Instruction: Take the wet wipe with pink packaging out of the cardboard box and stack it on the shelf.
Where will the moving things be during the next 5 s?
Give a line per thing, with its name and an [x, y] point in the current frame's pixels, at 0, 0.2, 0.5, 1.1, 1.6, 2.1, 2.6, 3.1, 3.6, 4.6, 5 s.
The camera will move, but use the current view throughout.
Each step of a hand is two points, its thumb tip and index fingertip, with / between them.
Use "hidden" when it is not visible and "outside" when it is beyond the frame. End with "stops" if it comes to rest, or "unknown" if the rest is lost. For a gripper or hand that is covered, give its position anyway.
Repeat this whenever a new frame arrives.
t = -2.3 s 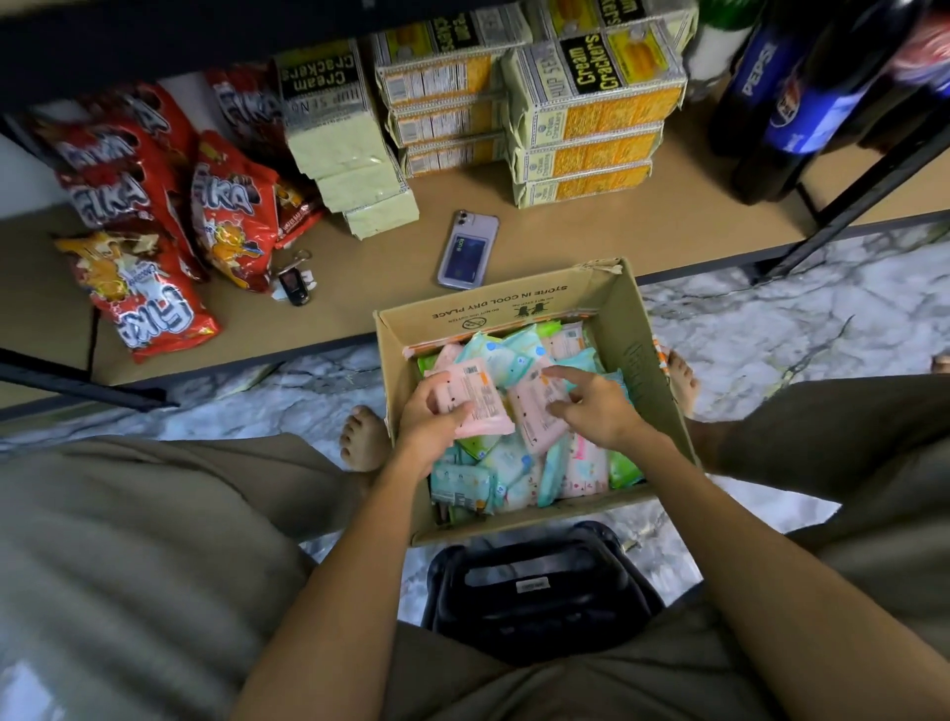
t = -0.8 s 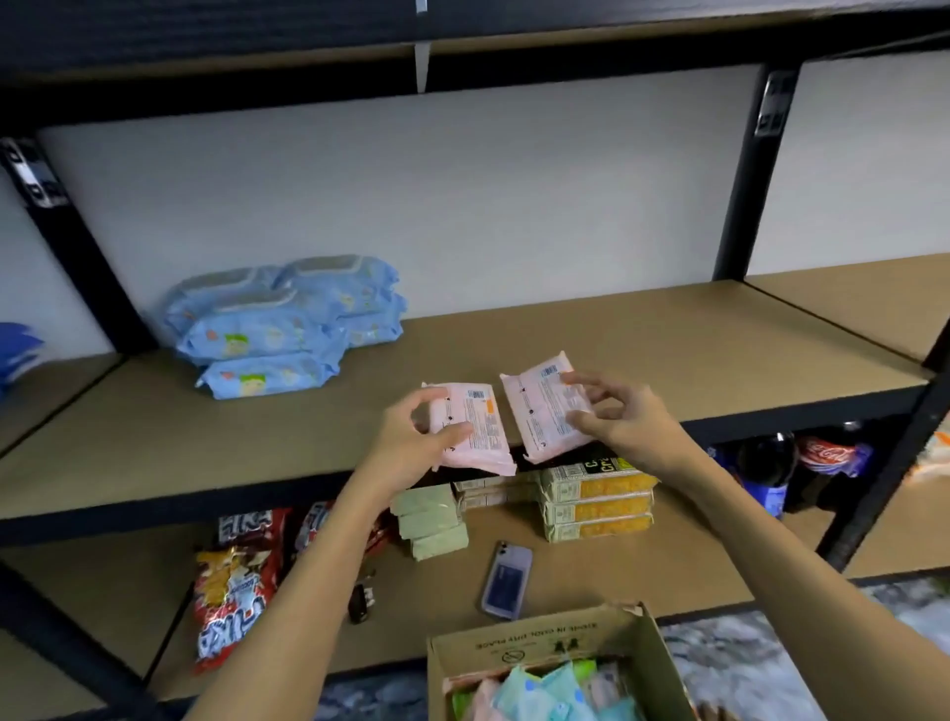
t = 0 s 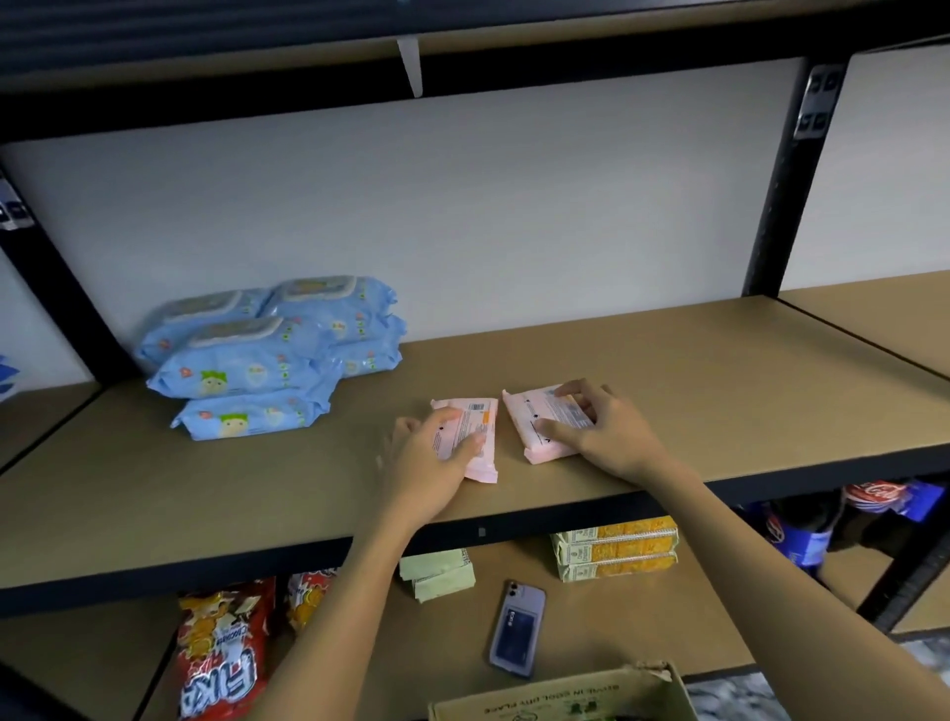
pink wet wipe pack: [468, 437] [468, 437] [471, 434] [450, 425] [416, 427] [433, 439] [432, 439] [435, 440] [444, 434] [448, 421] [449, 420]
pink wet wipe pack: [546, 422] [547, 422] [550, 421] [549, 422] [547, 422] [534, 417] [529, 391] [537, 414] [538, 420] [546, 410] [543, 409]
left hand: [475, 428]/[459, 407] [482, 430]/[460, 406] [497, 433]/[476, 409] [450, 387]/[455, 372] [424, 421]/[420, 388] [430, 435]/[430, 410] [434, 436]/[434, 412] [419, 439]/[438, 418] [448, 438]/[432, 416] [445, 439]/[427, 405] [448, 436]/[428, 403]
right hand: [537, 422]/[554, 395] [542, 421]/[550, 390] [544, 423]/[553, 392] [544, 423]/[552, 393] [543, 423]/[552, 394] [492, 439]/[538, 397] [519, 403]/[539, 390] [563, 375]/[547, 374] [544, 424]/[540, 401] [556, 421]/[560, 388] [552, 418]/[557, 385]

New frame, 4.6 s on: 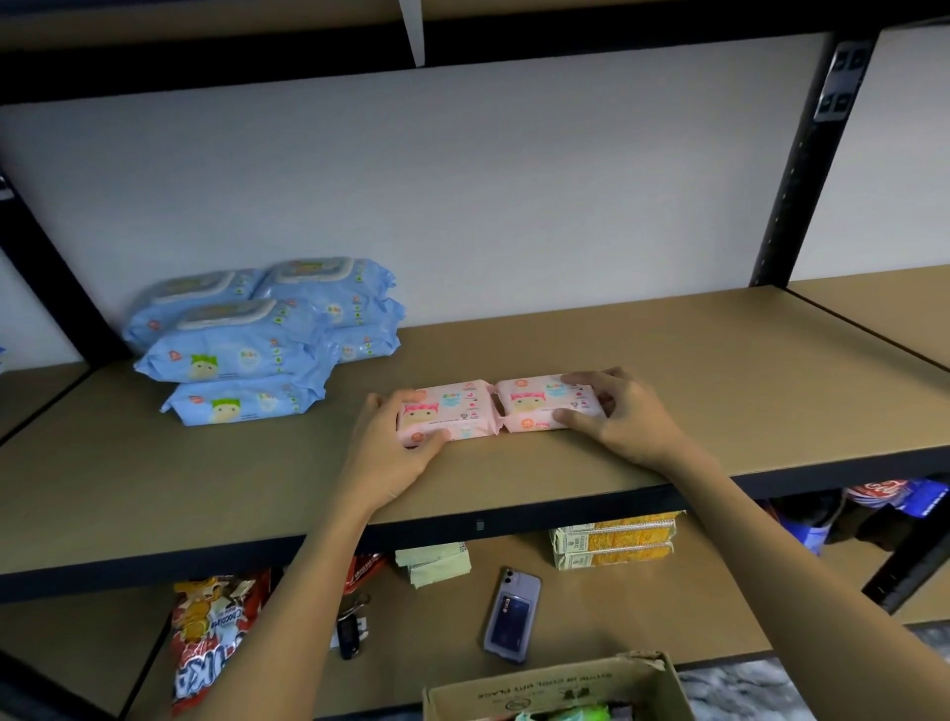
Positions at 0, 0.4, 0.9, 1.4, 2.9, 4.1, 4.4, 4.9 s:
pink wet wipe pack: [548, 401] [545, 400] [548, 401] [527, 410] stops
left hand: [443, 429]/[426, 394] [446, 426]/[426, 392] [438, 439]/[415, 390] [479, 523]/[464, 474] outside outside outside outside/[522, 703]
right hand: [558, 413]/[562, 378] [554, 410]/[559, 376] [560, 422]/[569, 374] [580, 513]/[587, 455] outside outside outside outside/[629, 713]

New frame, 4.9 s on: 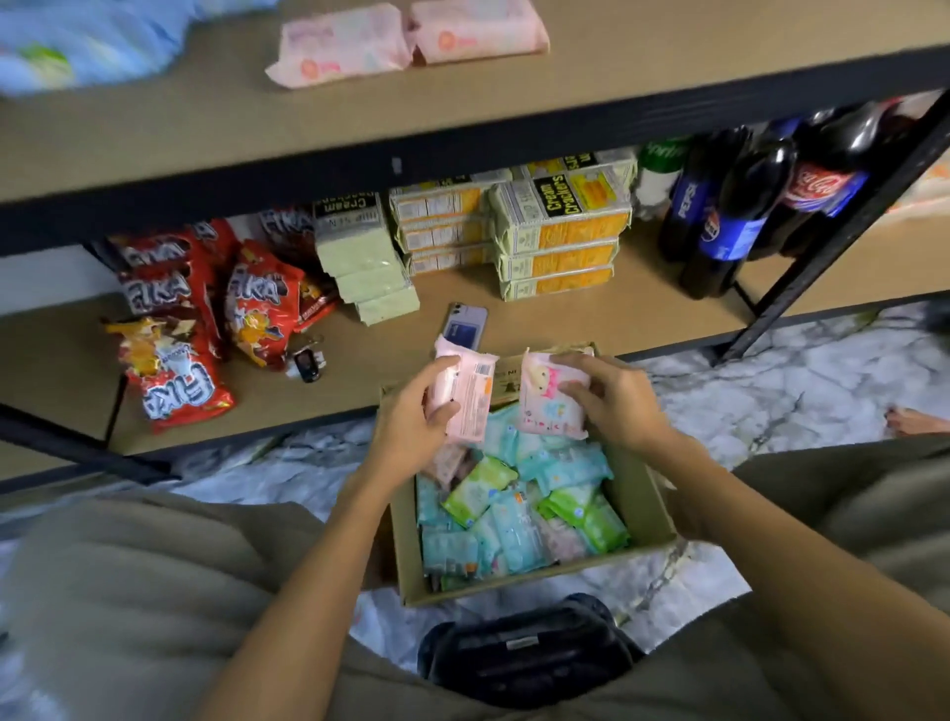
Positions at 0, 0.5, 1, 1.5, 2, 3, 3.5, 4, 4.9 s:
pink wet wipe pack: [462, 391] [424, 209] outside outside outside outside outside outside outside
pink wet wipe pack: [552, 394] [534, 201] outside outside outside outside outside outside outside
left hand: [454, 406]/[461, 361] [415, 238]/[405, 153] [336, 5]/outside outside outside outside outside [316, 1]/outside [315, 15]/outside
right hand: [563, 385]/[556, 362] [564, 175]/[552, 137] outside outside outside outside outside outside outside

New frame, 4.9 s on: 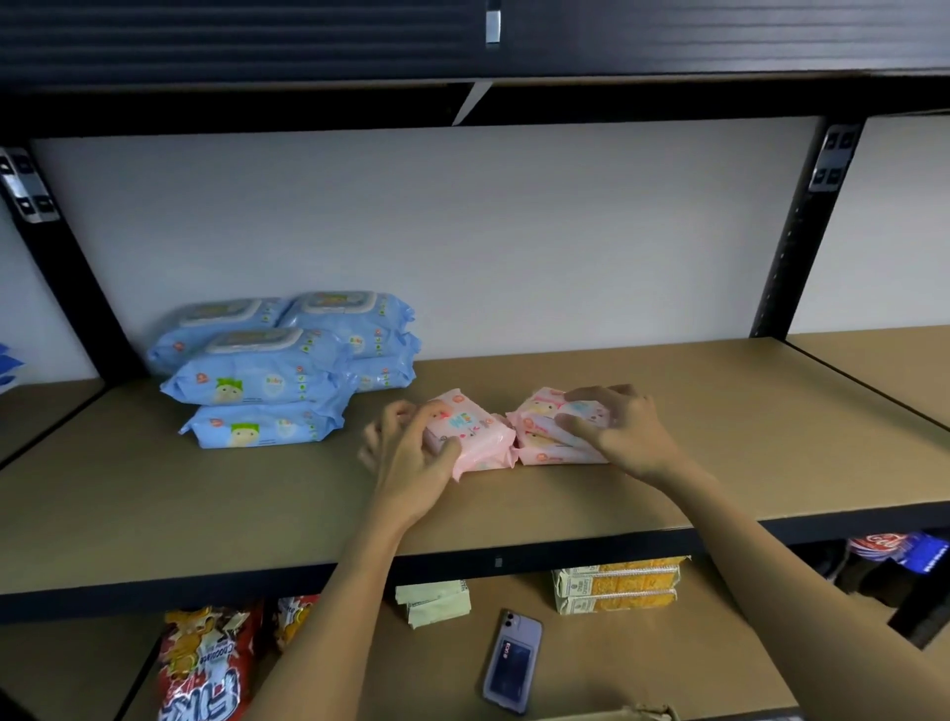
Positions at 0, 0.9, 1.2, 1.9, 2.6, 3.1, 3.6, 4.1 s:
left hand: [450, 441]/[448, 411] [465, 443]/[434, 414] [471, 449]/[444, 413] [473, 448]/[443, 412] [467, 457]/[450, 411] [472, 465]/[444, 407] [474, 522]/[432, 467] [536, 703]/[520, 642]
right hand: [561, 421]/[563, 403] [575, 423]/[587, 395] [573, 431]/[578, 399] [572, 428]/[570, 398] [556, 457]/[560, 398] [553, 465]/[567, 390] [577, 517]/[600, 456] [596, 716]/[607, 634]

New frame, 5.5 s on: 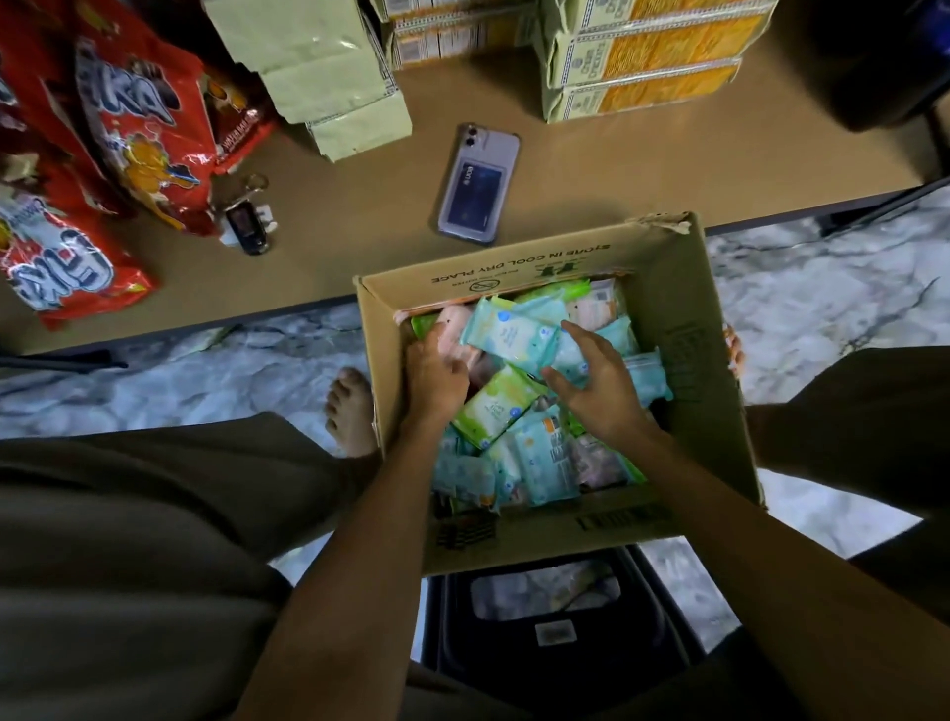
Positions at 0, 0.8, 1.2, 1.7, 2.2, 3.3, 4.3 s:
pink wet wipe pack: [456, 336] [459, 351] [457, 356] [463, 364] [483, 385] [466, 375] [476, 397]
teal wet wipe pack: [561, 342] [567, 359] [580, 345] [538, 389] [590, 380] hidden hidden
teal wet wipe pack: [543, 455] [543, 455] [543, 455] [543, 455] [543, 455] [528, 450] [521, 427]
left hand: [458, 360]/[439, 327] [470, 366]/[446, 327] [464, 372]/[450, 328] [447, 380]/[434, 331] [464, 395]/[465, 349] [449, 391]/[442, 343] [460, 406]/[459, 360]
right hand: [543, 369]/[562, 326] [575, 372]/[567, 333] [584, 364]/[582, 327] [562, 406]/[562, 371] [615, 392]/[620, 360] [553, 392]/[555, 354] [546, 421]/[551, 410]

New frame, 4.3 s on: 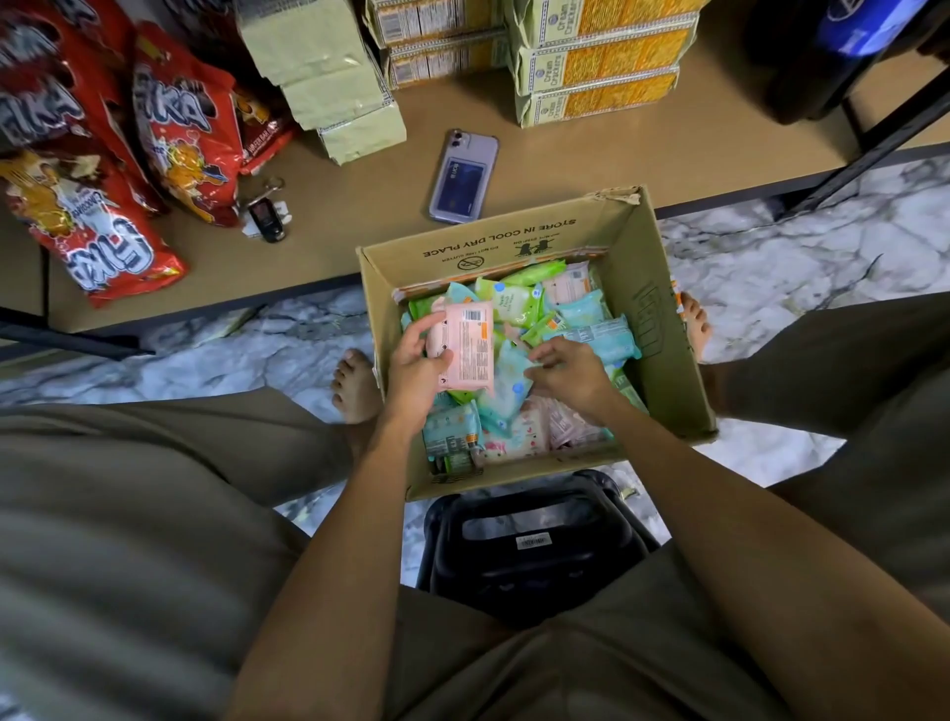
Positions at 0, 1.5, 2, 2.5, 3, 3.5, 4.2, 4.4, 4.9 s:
pink wet wipe pack: [462, 346] [459, 350] [458, 354] [472, 344] [477, 252] outside hidden outside outside
pink wet wipe pack: [515, 436] [507, 438] [523, 411] [554, 340] [604, 226] outside hidden hidden hidden
left hand: [449, 358]/[447, 318] [447, 361]/[443, 322] [448, 365]/[445, 326] [462, 349]/[452, 314] [469, 259]/[439, 193] outside unknown
right hand: [528, 377]/[531, 367] [525, 440]/[504, 416] [540, 407]/[521, 385] [569, 336]/[569, 310] [620, 244]/[632, 201] outside unknown

